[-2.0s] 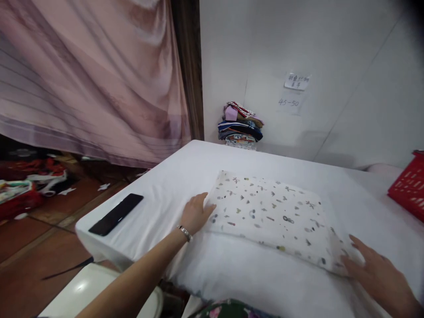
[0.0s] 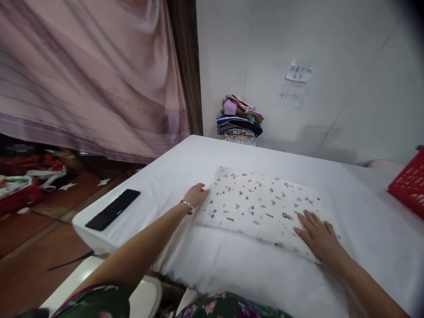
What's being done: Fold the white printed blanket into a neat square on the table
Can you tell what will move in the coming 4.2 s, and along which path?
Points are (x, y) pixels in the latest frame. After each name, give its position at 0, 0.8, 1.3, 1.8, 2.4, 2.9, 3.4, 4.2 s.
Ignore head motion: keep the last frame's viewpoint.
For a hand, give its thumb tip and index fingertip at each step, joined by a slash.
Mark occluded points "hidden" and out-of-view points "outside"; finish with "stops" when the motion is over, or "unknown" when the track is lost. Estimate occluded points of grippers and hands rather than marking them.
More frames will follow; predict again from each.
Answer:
white printed blanket: (264, 208) (276, 211) (275, 210) (292, 217) (288, 213) (298, 217) stops
left hand: (208, 191)/(205, 186) (215, 191)/(213, 194) (230, 179)/(232, 181) (304, 197)/(303, 191) (280, 207)/(278, 198) (279, 212)/(276, 199) (281, 217)/(279, 203) (281, 216)/(279, 202)
right hand: (297, 231)/(298, 215) (248, 207)/(249, 191) (247, 191)/(248, 184) (325, 204)/(299, 196) (303, 205)/(299, 197) (326, 217)/(333, 209) (325, 214)/(334, 208) (319, 191)/(326, 185)

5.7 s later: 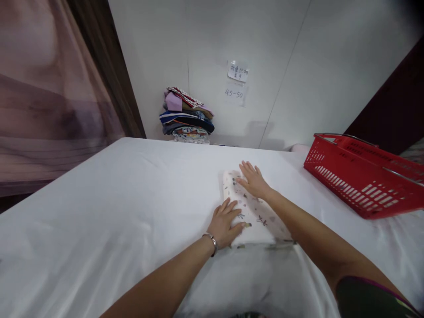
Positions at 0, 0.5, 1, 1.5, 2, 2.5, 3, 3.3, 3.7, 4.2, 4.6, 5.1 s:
white printed blanket: (254, 210) (254, 210) (254, 210) (254, 210) (254, 210) (254, 210) (254, 210) (254, 210) (256, 209) (246, 213) (228, 222) (226, 223)
left hand: (244, 224)/(243, 212) (244, 226)/(244, 214) (244, 225)/(244, 212) (247, 247)/(252, 226) (242, 240)/(249, 225) (247, 238)/(250, 226) (243, 242)/(252, 228) (244, 245)/(253, 227) (227, 244)/(250, 235) (207, 218)/(223, 214) (179, 217)/(183, 209) (192, 222)/(187, 218)
right hand: (238, 180)/(239, 166) (232, 186)/(230, 175) (269, 206)/(265, 194) (287, 242)/(281, 222) (292, 233)/(291, 231) (306, 241)/(300, 225) (298, 240)/(285, 228) (300, 250)/(286, 230) (299, 244)/(281, 230) (283, 256)/(265, 243) (236, 285)/(226, 271) (257, 195)/(256, 192)

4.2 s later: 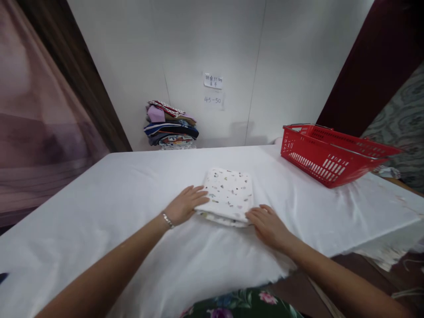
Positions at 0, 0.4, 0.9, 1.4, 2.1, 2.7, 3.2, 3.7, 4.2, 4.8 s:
white printed blanket: (227, 196) (213, 207) (214, 211) (200, 200) (192, 198) (199, 185) (195, 181) stops
left hand: (195, 206)/(209, 201) (172, 210)/(175, 204) (184, 212)/(180, 211) (169, 187)/(166, 181) (166, 196)/(157, 197) (174, 181)/(166, 180) (212, 192)/(212, 191) (223, 187)/(222, 190) stops
right hand: (259, 223)/(244, 217) (223, 250)/(214, 242) (238, 183)/(239, 182) unknown

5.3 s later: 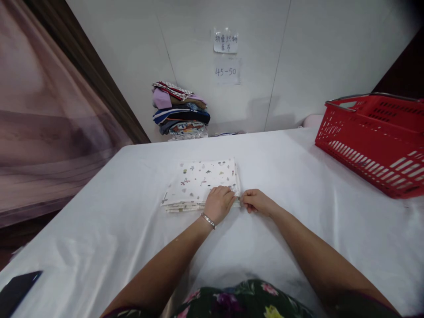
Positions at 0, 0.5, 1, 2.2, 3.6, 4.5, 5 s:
left hand: (236, 197)/(234, 198) (238, 204)/(236, 199) (233, 198)/(234, 197) (237, 205)/(237, 204) (168, 213)/(171, 209) (164, 214)/(167, 206) (167, 214)/(166, 204)
right hand: (239, 200)/(244, 203) (240, 199)/(243, 201) (239, 203)/(246, 207) (239, 196)/(242, 195) stops

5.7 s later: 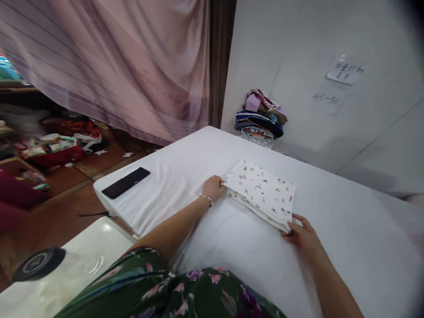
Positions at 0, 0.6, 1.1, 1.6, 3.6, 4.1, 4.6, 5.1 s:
white printed blanket: (260, 192) (261, 191) (261, 191) (260, 189) (256, 189) (256, 189) (272, 191) (272, 188)
left hand: (223, 186)/(223, 184) (222, 186)/(228, 182) (238, 192)/(239, 180) (245, 182)/(245, 173) unknown
right hand: (287, 221)/(290, 215) (287, 222)/(291, 213) (288, 221)/(292, 210) (290, 208)/(292, 198) (285, 195)/(299, 189) (282, 196)/(296, 187) (302, 193)/(318, 190) (299, 215)/(296, 209)

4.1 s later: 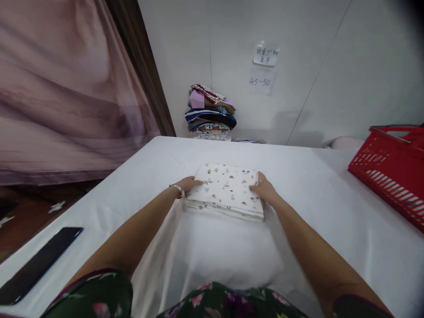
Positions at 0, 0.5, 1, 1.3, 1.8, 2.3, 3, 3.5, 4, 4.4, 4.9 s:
white printed blanket: (226, 190) (241, 184) stops
left hand: (204, 182)/(201, 182) (218, 185)/(211, 179) (223, 200)/(224, 192) (225, 198)/(227, 196) (227, 200)/(230, 196) (231, 197)/(232, 197) (238, 201)/(239, 193) (239, 198)/(239, 198) (238, 201)/(244, 200) (243, 202)/(244, 202) (246, 200)/(248, 197)
right hand: (250, 187)/(259, 172) (265, 177)/(276, 168) (267, 201)/(263, 196) (267, 200)/(262, 198) (267, 207)/(263, 203) (270, 202)/(265, 199) (271, 201)/(266, 200) (270, 204)/(265, 202) stops

